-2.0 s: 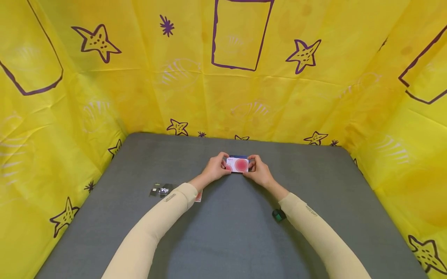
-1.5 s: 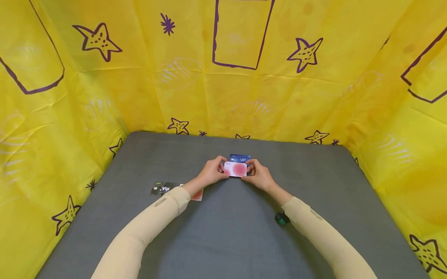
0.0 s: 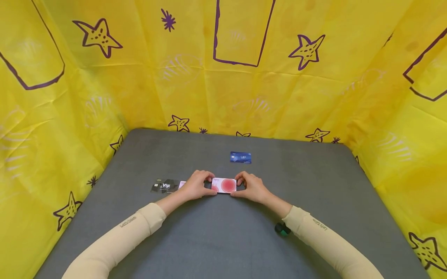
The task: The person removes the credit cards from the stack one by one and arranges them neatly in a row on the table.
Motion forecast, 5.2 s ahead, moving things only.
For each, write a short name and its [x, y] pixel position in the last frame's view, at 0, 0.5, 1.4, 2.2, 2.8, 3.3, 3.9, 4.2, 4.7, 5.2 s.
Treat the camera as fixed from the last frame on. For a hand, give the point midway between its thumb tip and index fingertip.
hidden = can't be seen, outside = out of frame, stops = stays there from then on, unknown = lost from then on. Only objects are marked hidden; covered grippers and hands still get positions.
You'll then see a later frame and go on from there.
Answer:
white card with red circles: [224, 185] [220, 189] [217, 192] stops
left hand: [213, 187] [209, 192] [205, 193] [205, 193] [205, 193] [206, 193] [214, 190] [219, 186] [227, 180] [233, 174]
right hand: [231, 189] [227, 193] [223, 196] [224, 196] [224, 196] [225, 195] [226, 192] [230, 190] [235, 184] [242, 176]

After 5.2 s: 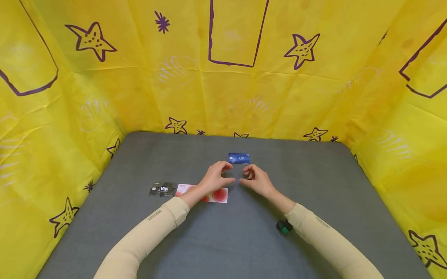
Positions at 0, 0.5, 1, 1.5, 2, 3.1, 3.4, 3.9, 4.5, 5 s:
left hand: [231, 175] [230, 168] [229, 162] stops
right hand: [240, 177] [242, 170] [245, 164] [245, 160] stops

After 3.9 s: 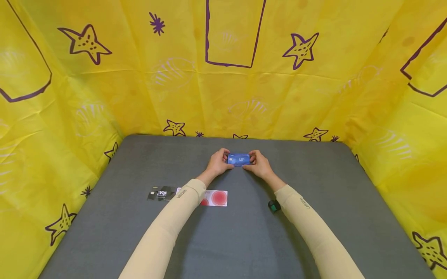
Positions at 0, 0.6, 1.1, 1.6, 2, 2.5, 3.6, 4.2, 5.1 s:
blue VIP card: [239, 160] [239, 159] [238, 160] [238, 164] [239, 168] [241, 173] [243, 189] [243, 196] [241, 199]
left hand: [229, 160] [229, 160] [228, 161] [227, 165] [227, 169] [229, 175] [231, 191] [230, 198] [228, 200]
right hand: [244, 161] [244, 161] [244, 162] [245, 166] [246, 169] [248, 176] [251, 192] [250, 199] [249, 202]

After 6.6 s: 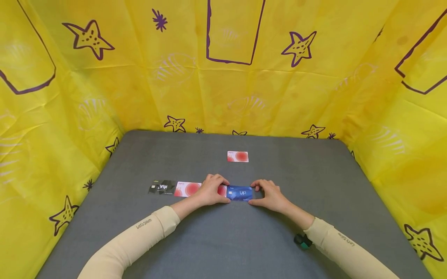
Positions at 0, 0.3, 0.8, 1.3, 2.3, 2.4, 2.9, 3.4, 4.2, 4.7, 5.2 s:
left hand: [227, 194] [227, 195] [227, 192] [227, 184] [227, 169] [227, 168] [227, 164] [226, 160] stops
right hand: [248, 197] [248, 197] [248, 194] [247, 189] [246, 172] [246, 170] [245, 164] [245, 160] stops

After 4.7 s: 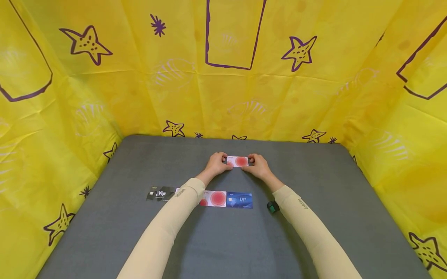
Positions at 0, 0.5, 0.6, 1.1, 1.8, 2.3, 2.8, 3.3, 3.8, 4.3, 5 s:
white card with red circles: [237, 161] [237, 161] [237, 162] [237, 162] [237, 161] [237, 161] [237, 162] [238, 164] [239, 167] [240, 171] [242, 177]
left hand: [227, 162] [227, 163] [227, 162] [227, 163] [226, 163] [226, 163] [226, 164] [227, 164] [229, 167] [229, 170] [231, 178]
right hand: [243, 164] [243, 163] [243, 163] [243, 163] [243, 163] [243, 163] [243, 164] [244, 166] [246, 169] [246, 173] [249, 180]

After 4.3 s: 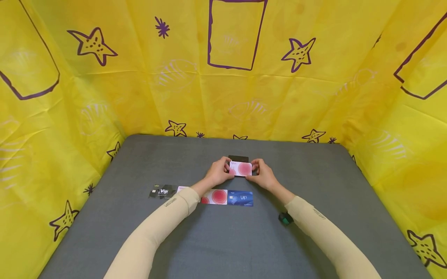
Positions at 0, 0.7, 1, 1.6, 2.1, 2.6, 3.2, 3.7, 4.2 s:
white card with red circles: [241, 169] [243, 175] [246, 179] [253, 187] [261, 191] [266, 195] [267, 198] stops
left hand: [230, 169] [232, 176] [235, 180] [243, 188] [249, 193] [254, 197] stops
right hand: [247, 171] [250, 178] [253, 182] [261, 191] [267, 195] [273, 199] [275, 201] stops

